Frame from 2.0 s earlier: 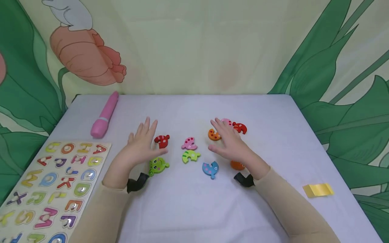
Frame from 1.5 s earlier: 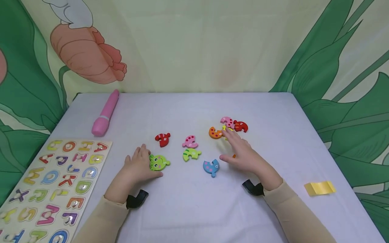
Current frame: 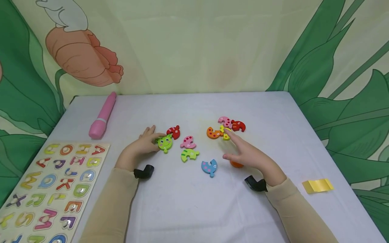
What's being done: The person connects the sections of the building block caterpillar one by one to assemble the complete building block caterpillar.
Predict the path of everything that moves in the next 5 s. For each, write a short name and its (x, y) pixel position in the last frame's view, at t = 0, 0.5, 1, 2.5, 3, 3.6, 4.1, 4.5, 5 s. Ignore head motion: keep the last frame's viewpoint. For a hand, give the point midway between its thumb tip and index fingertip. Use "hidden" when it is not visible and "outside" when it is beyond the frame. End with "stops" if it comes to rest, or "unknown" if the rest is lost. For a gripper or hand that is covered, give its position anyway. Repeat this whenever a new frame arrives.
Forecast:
red number 2 block: (238, 126) (238, 126) (238, 126) (246, 126) (248, 127) (219, 136) (176, 147) (171, 151) (170, 148)
left hand: (163, 142) (167, 139) (167, 139) (167, 136) (169, 137) stops
right hand: (226, 143) (227, 140) (237, 136) (245, 125) (244, 123) (221, 129) (179, 145) (173, 149) (172, 148)

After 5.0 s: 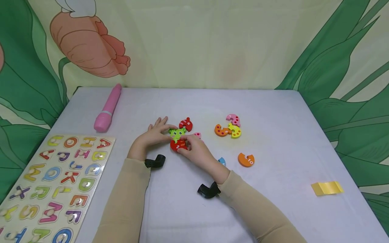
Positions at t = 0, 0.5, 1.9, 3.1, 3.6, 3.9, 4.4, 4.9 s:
orange block with red dots: (221, 131) (221, 131) (221, 131) (221, 131) (221, 131) (221, 131) (221, 130) (214, 136)
right hand: (180, 145) (181, 146) (181, 150) (247, 147) (233, 131) (226, 130) (226, 131) (219, 138)

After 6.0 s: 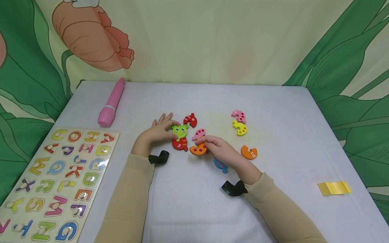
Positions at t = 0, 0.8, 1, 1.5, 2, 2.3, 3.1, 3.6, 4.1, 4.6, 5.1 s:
orange block with red dots: (199, 149) (188, 154) (189, 151) stops
green striped block: (205, 146) (208, 143) (209, 142) (211, 140) (206, 142) stops
right hand: (201, 143) (188, 152) (189, 151) (190, 147) (189, 149) (189, 149) (216, 138) (227, 150) (230, 151) (236, 147) (217, 134)

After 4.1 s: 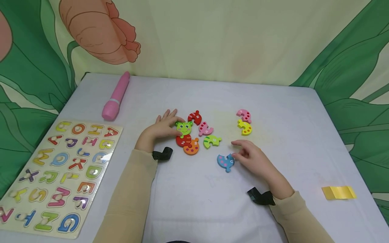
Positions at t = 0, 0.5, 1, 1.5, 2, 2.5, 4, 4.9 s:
pink dotted block: (205, 129) (205, 129) (205, 129) (205, 129) (204, 129) (205, 126) (203, 127) (199, 136)
right hand: (235, 150) (241, 147) (223, 133) (208, 124) (206, 126) (207, 124) (203, 126) (200, 134)

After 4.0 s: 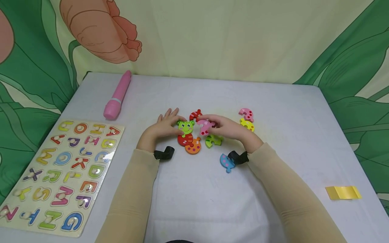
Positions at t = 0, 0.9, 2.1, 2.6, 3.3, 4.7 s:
pink dotted block: (205, 126) (201, 135) stops
right hand: (205, 125) (202, 134) (213, 131) (238, 136) (225, 143) (220, 145)

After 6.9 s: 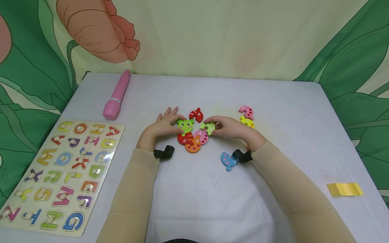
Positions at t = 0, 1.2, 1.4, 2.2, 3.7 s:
blue dotted block: (229, 161) (229, 161) (229, 161) (229, 158) (219, 136)
right hand: (210, 129) (224, 142) (228, 154) (229, 157) (224, 132)

